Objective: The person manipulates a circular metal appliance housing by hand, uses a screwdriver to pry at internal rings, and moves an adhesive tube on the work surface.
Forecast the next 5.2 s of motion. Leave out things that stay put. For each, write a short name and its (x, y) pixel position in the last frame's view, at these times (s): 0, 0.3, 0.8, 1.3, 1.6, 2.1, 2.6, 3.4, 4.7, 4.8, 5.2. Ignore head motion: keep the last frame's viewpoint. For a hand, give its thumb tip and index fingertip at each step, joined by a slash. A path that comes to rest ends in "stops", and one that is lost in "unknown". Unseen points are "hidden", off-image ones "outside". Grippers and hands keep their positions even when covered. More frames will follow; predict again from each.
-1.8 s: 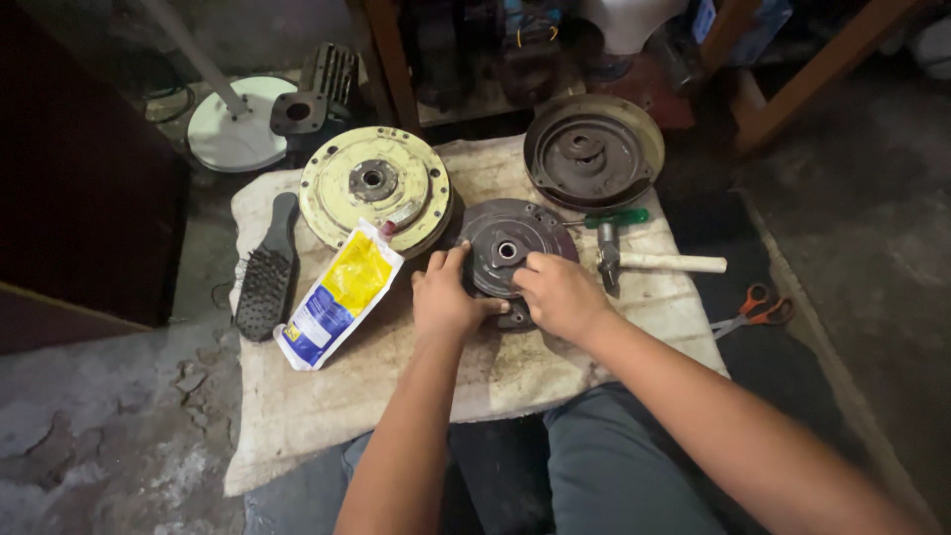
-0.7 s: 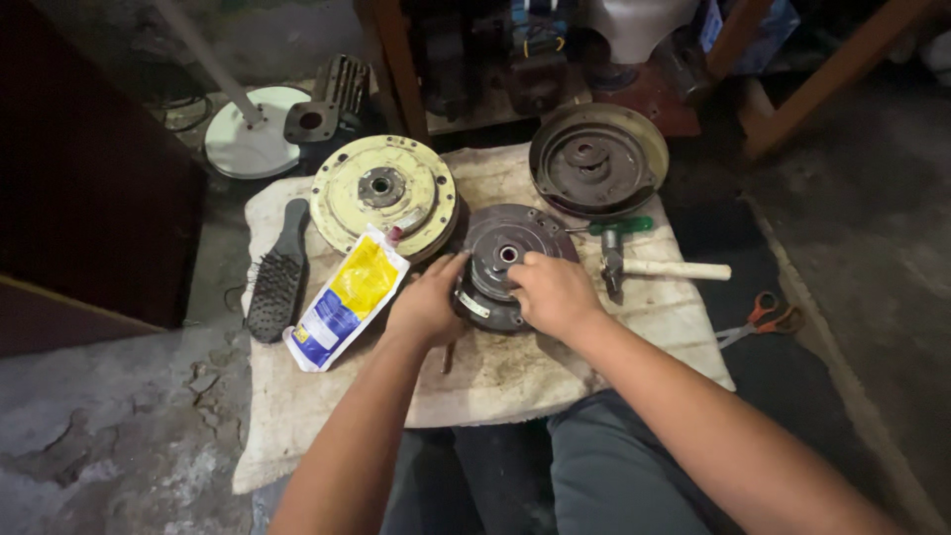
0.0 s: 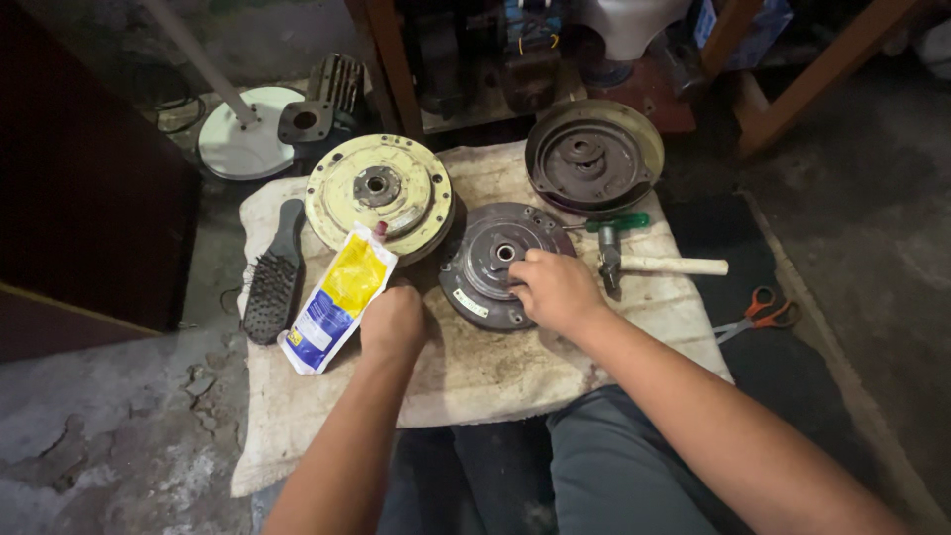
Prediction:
left hand: (429, 323)/(408, 307) (469, 318)/(455, 247) (490, 316)/(455, 246) (485, 316)/(451, 247) (476, 296)/(460, 242) (492, 320)/(464, 247) (490, 320)/(462, 255) (492, 320)/(461, 251) (487, 320)/(460, 255) (479, 303)/(461, 248) (494, 318)/(463, 249)
right hand: (516, 292)/(515, 283) (516, 290)/(517, 282) (497, 278)/(497, 279) (518, 290)/(513, 286) (492, 282)/(490, 280) (521, 292)/(517, 289) (525, 295)/(521, 289) (526, 287)/(528, 284) (501, 283)/(499, 282) (488, 286)/(487, 280) (545, 279)/(540, 273)

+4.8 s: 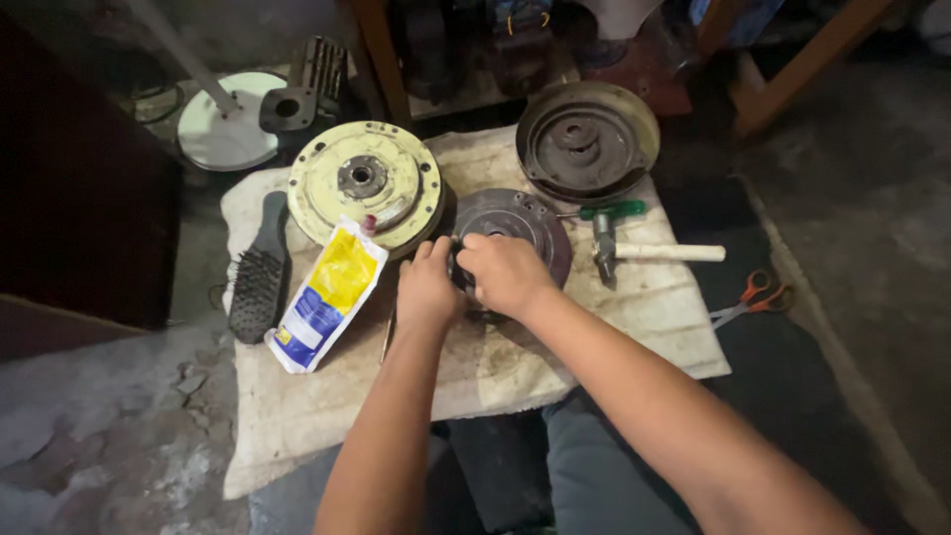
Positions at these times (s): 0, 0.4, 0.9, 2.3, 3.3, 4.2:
left hand: (471, 294)/(450, 238) (486, 310)/(453, 239) (482, 308)/(450, 244) (485, 309)/(453, 243) (488, 309)/(456, 239) (488, 309)/(460, 221)
right hand: (479, 278)/(478, 271) (538, 269)/(532, 263) (503, 277)/(500, 275) (503, 281)/(499, 276) (510, 272)/(515, 268) (545, 254)/(541, 247)

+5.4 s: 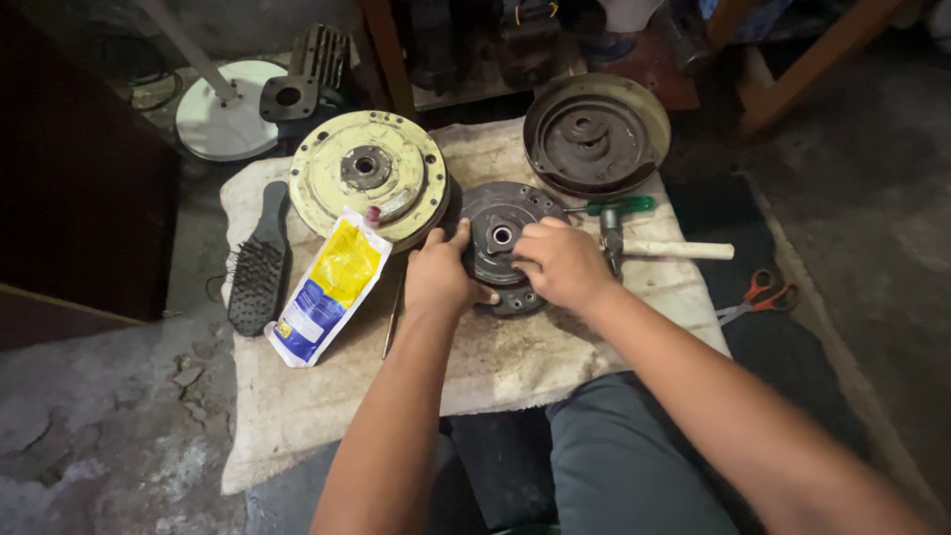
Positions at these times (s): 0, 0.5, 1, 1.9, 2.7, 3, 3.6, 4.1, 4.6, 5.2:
left hand: (490, 308)/(463, 217) (492, 310)/(465, 217) (490, 308)/(460, 217) (487, 306)/(459, 215) (486, 295)/(459, 215) (490, 302)/(463, 216) (474, 268)/(465, 211) (478, 283)/(462, 210) (493, 306)/(465, 218) (490, 307)/(462, 216)
right hand: (518, 267)/(520, 259) (547, 270)/(549, 262) (518, 276)/(516, 272) (519, 273)/(504, 263) (510, 274)/(500, 263) (529, 267)/(519, 258) (497, 278)/(488, 267) (502, 273)/(494, 261) (547, 266)/(541, 259) (541, 264)/(534, 258)

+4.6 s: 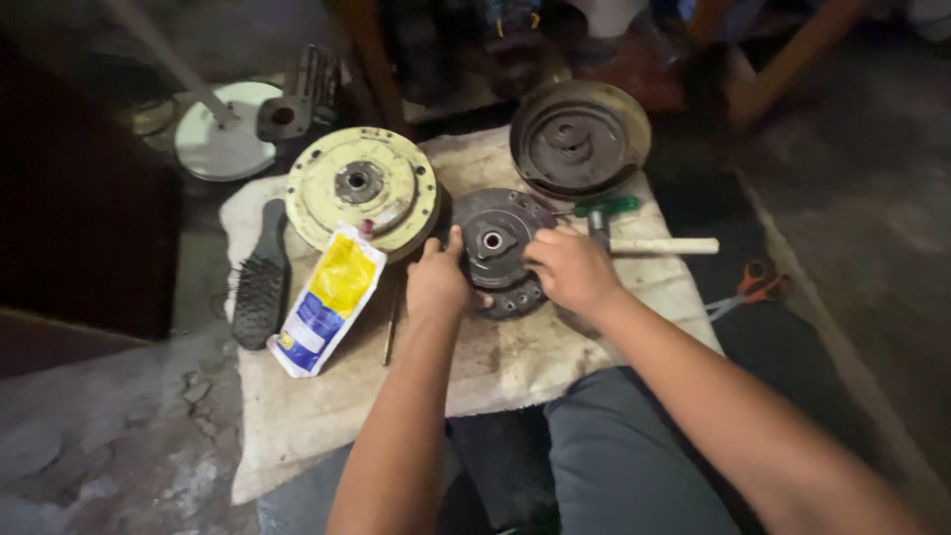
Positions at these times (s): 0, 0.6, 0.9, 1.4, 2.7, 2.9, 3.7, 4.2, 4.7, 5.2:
small dark piece of sandpaper: hidden hidden hidden hidden hidden hidden (528, 250) (532, 229) (531, 247) (515, 203)
right hand: (532, 268)/(527, 261) (527, 266)/(520, 260) (487, 288)/(478, 273) (517, 264)/(508, 257) (514, 273)/(505, 263) (490, 290)/(478, 275) (517, 250)/(523, 243) (521, 231)/(527, 220) (519, 248)/(523, 238) (504, 211)/(507, 200)

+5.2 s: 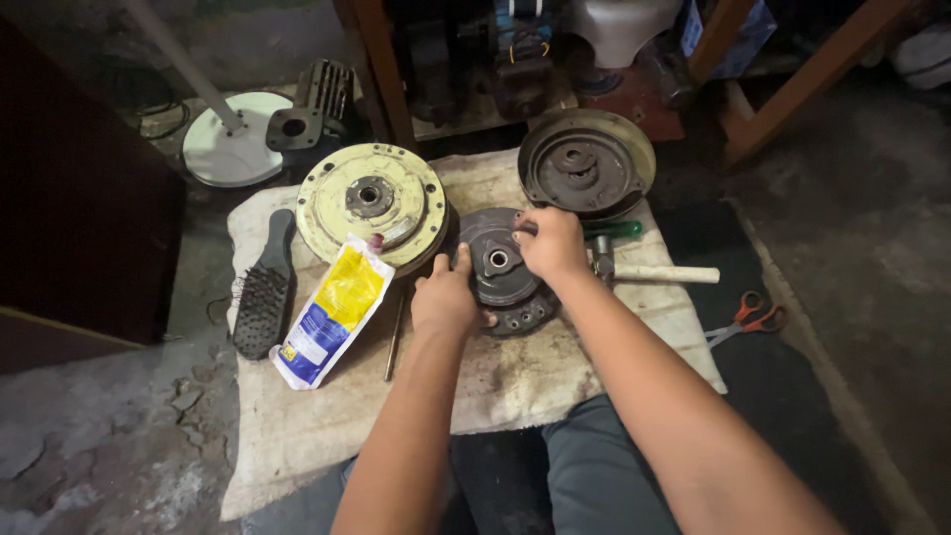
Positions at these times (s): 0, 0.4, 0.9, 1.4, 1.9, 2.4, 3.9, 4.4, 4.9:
small dark piece of sandpaper: (526, 227) (545, 284) (613, 254) (539, 233) (545, 256) (489, 292) hidden hidden (503, 286)
left hand: (488, 328)/(463, 244) (489, 330)/(462, 243) (465, 280)/(456, 235) (473, 291)/(456, 236) (486, 322)/(458, 241) (479, 317)/(460, 245) (478, 317)/(458, 245) (486, 320)/(459, 241) (469, 305)/(461, 240)
right hand: (515, 234)/(518, 224) (535, 293)/(536, 280) (598, 259)/(601, 245) (531, 250)/(538, 226) (532, 266)/(533, 248) (497, 297)/(489, 288) (509, 287)/(495, 278) (569, 284)/(553, 266) (514, 289)/(504, 278)

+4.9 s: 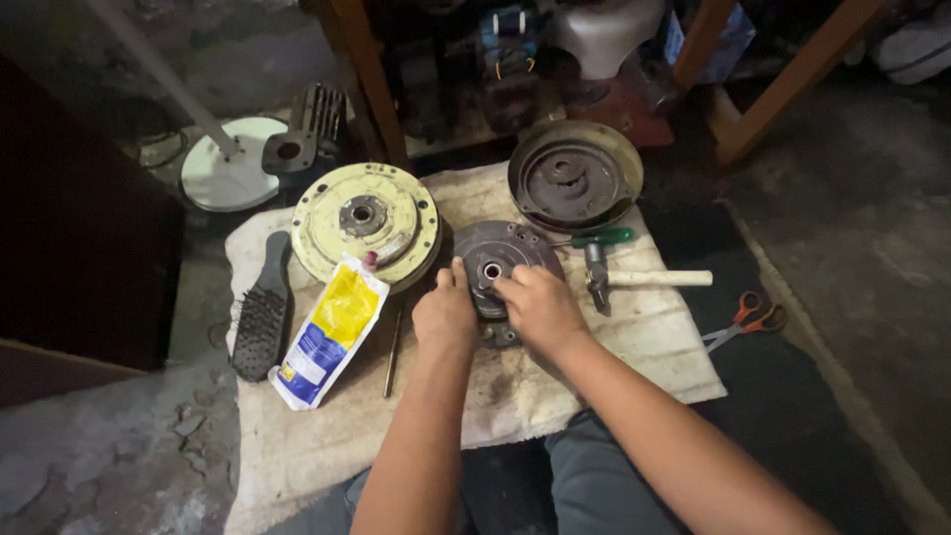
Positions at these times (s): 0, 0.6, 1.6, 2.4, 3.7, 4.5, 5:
small dark piece of sandpaper: (496, 294) hidden (513, 289) hidden (515, 286) (505, 291) (498, 297)
left hand: (464, 314)/(453, 251) (460, 293)/(450, 253) (474, 328)/(452, 252) (455, 306)/(457, 252) (483, 335)/(452, 252) stops
right hand: (507, 296)/(497, 286) (491, 303)/(475, 291) (533, 303)/(513, 283) (495, 314)/(480, 298) (532, 297)/(515, 282) (519, 299)/(506, 287) (512, 307)/(498, 290)

